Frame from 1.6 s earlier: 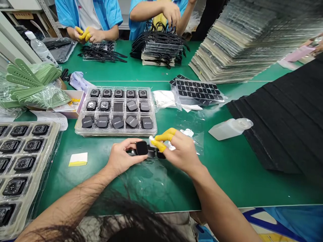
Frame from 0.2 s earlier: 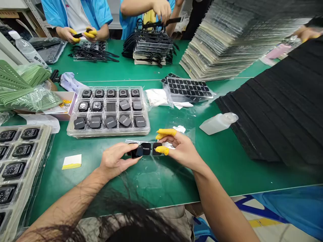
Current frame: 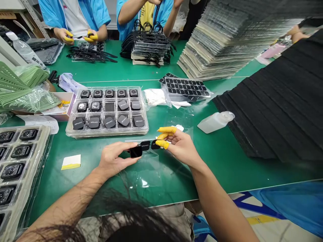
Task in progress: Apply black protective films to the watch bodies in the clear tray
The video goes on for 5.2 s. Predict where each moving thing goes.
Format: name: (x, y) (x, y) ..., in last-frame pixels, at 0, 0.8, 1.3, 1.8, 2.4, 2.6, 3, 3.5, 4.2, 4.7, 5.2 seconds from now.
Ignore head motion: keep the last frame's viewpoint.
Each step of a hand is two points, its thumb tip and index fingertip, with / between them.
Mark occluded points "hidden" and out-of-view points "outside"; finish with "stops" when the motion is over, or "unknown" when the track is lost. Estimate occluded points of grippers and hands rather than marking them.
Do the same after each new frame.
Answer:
black square watch body: (136, 152) (135, 145) (136, 147) (136, 148) (136, 147) (136, 146) (137, 148) (138, 127) (122, 116) (109, 107) (109, 107)
black square watch body: (96, 106) (96, 106) (96, 106) (96, 106) (96, 106) (96, 106) (96, 106) (96, 106) (95, 107) (133, 147) (135, 148)
clear plastic backing sheet: (143, 166) (141, 175) stops
black square protective film: (155, 145) (152, 145) (130, 147) (129, 148) (130, 147) (131, 147) (132, 149) (125, 129) hidden hidden hidden
left hand: (137, 153)/(137, 146) (137, 154)/(135, 140) (138, 155)/(137, 141) (138, 155)/(137, 142) (138, 155)/(137, 141) (137, 155)/(136, 142) (139, 157)/(138, 143) (136, 151)/(136, 139) (132, 152)/(137, 142) (136, 156)/(133, 135) (139, 155)/(136, 142)
right hand: (155, 143)/(156, 133) (155, 139)/(157, 136) (134, 145)/(140, 141) (133, 145)/(140, 141) (134, 145)/(139, 141) (136, 143)/(141, 138) (133, 142)/(138, 148) (131, 124)/(135, 120) (96, 111)/(98, 105) unknown

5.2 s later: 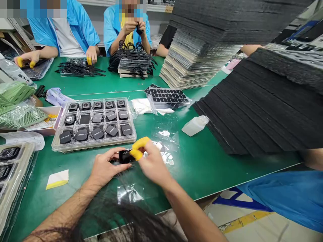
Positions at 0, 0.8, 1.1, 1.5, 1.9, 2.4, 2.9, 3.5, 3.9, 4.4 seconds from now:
black square watch body: (125, 157) (117, 158) (116, 157) (123, 154) (123, 153) (120, 158) (124, 159) (120, 151) (125, 155) (124, 157)
small white cleaning wipe: hidden (118, 156) (116, 155) (129, 147) (125, 151) (118, 156) (136, 141) stops
clear plastic backing sheet: (131, 185) (131, 185) (131, 185) (131, 185) (131, 185) (131, 185) (133, 177) (130, 186) stops
black square protective film: hidden hidden hidden hidden hidden hidden (132, 151) (142, 143) (126, 155) (125, 156)
left hand: (129, 164)/(126, 151) (126, 164)/(125, 150) (125, 165)/(125, 150) (126, 163)/(124, 149) (127, 162)/(124, 149) (128, 164)/(126, 151) (126, 161)/(125, 154) (126, 160)/(120, 146) (127, 163)/(125, 150) (127, 163)/(126, 150)

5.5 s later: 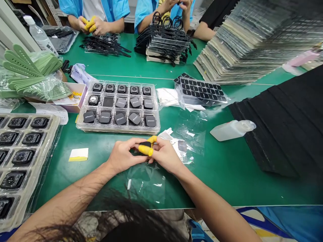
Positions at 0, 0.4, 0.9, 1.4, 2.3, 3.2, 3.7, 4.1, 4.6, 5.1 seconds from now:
black square watch body: (144, 147) (146, 149) (106, 105) (106, 104) stops
black square watch body: (94, 99) (94, 99) (94, 99) (91, 100) (140, 142) (140, 145) (141, 145) (143, 146) (143, 147) (145, 152)
small white cleaning wipe: (167, 134) (167, 134) hidden hidden (171, 135) (144, 149) (141, 149) (176, 121) stops
black square protective film: (145, 145) (146, 149) (109, 105) hidden hidden hidden hidden hidden hidden hidden
black square protective film: (182, 146) (182, 146) (182, 146) (182, 146) (182, 146) (182, 146) (182, 146) (182, 146) (182, 146) (172, 146)
left hand: (146, 156)/(146, 143) (147, 159)/(148, 145) (142, 152)/(150, 137) (141, 154)/(147, 143) (147, 152)/(143, 136) (144, 154)/(144, 138) (145, 153)/(144, 138) (145, 153)/(145, 141) (145, 154)/(146, 141) (148, 158)/(149, 145)
right hand: (141, 148)/(145, 146) (146, 144)/(149, 146) (110, 97)/(110, 97) (91, 105)/(93, 99) (168, 133)/(170, 131) (153, 143)/(151, 143) (145, 144)/(141, 144) (177, 130)/(174, 132) (189, 145)/(189, 141) (150, 143)/(145, 136)

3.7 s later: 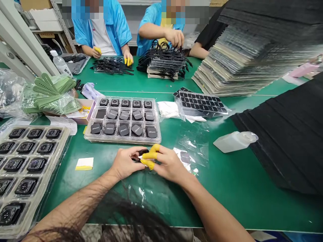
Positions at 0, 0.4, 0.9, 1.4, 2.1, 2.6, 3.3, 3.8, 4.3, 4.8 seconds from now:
black square watch body: (143, 155) (145, 156) (145, 157) (146, 162) (149, 164) (146, 158) (143, 157) (142, 156) (142, 156) (141, 159)
small white cleaning wipe: (143, 158) (176, 132) stops
black square protective film: (185, 157) (185, 157) (184, 156) (173, 155) (150, 154) (175, 133) (145, 156) (145, 156) (145, 155) (145, 158)
left hand: (147, 163)/(146, 148) (147, 163)/(147, 150) (147, 164)/(148, 150) (150, 168)/(151, 155) (149, 169)/(153, 160) (147, 165)/(147, 151) (147, 164)/(147, 149) (147, 164)/(147, 149) (147, 164)/(147, 150) (147, 167)/(149, 152)
right hand: (147, 153)/(143, 154) (178, 140)/(176, 142) (192, 156)/(192, 152) (151, 152)/(147, 146) (152, 153)/(150, 145) (171, 136)/(173, 133) (144, 154)/(150, 151) (143, 153)/(150, 151) (144, 153)/(150, 149) (141, 156)/(148, 157)

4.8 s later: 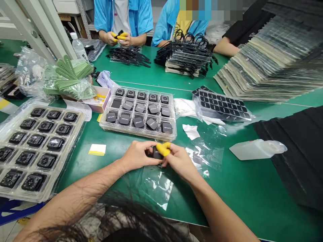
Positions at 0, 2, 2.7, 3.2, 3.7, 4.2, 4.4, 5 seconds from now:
black square watch body: (157, 153) (116, 102) stops
black square watch body: (165, 99) (165, 99) (166, 97) (181, 158) (204, 159) (186, 160) (180, 165) (167, 156)
sheet of black protective films: (223, 106) (228, 102) (232, 103) (221, 102) (214, 105) (280, 68) (231, 136) (168, 189)
left hand: (159, 162)/(162, 147) (207, 133)/(198, 134) (170, 92)/(166, 95) (199, 165)/(182, 159) (229, 185)/(201, 157) (204, 161)/(178, 150) (192, 178)/(172, 154) (176, 172)/(162, 148)
right hand: (155, 150)/(160, 152) (210, 107)/(205, 106) (217, 98)/(215, 95) (205, 102)/(218, 99) (215, 101)/(226, 97) (283, 70)/(294, 57) (256, 124)/(274, 107) (188, 161)/(184, 155)

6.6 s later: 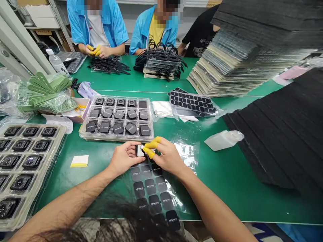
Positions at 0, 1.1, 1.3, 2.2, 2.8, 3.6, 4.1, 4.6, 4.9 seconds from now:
small white cleaning wipe: (143, 149) (150, 145) (149, 143) (162, 138) stops
sheet of black protective films: (153, 192) (153, 192) (153, 192) (152, 186) (151, 175) (146, 172) (146, 172) (147, 172) (143, 184)
black square protective film: hidden (153, 156) (153, 156) (154, 150) (155, 147) (153, 144) (152, 145) (165, 155) (147, 156)
left hand: (146, 162)/(142, 148) (145, 161)/(140, 146) (146, 162)/(141, 148) (142, 156)/(135, 143) (146, 163)/(142, 149) (142, 158)/(140, 147) (143, 160)/(139, 148) (144, 156)/(137, 142) (146, 163)/(144, 148)
right hand: (143, 151)/(141, 150) (147, 150)/(146, 151) (146, 147)/(145, 148) (151, 161)/(148, 151) (156, 143)/(154, 135) (154, 144)/(159, 135) (155, 142)/(157, 139) (169, 146)/(174, 153) (150, 154)/(152, 151)

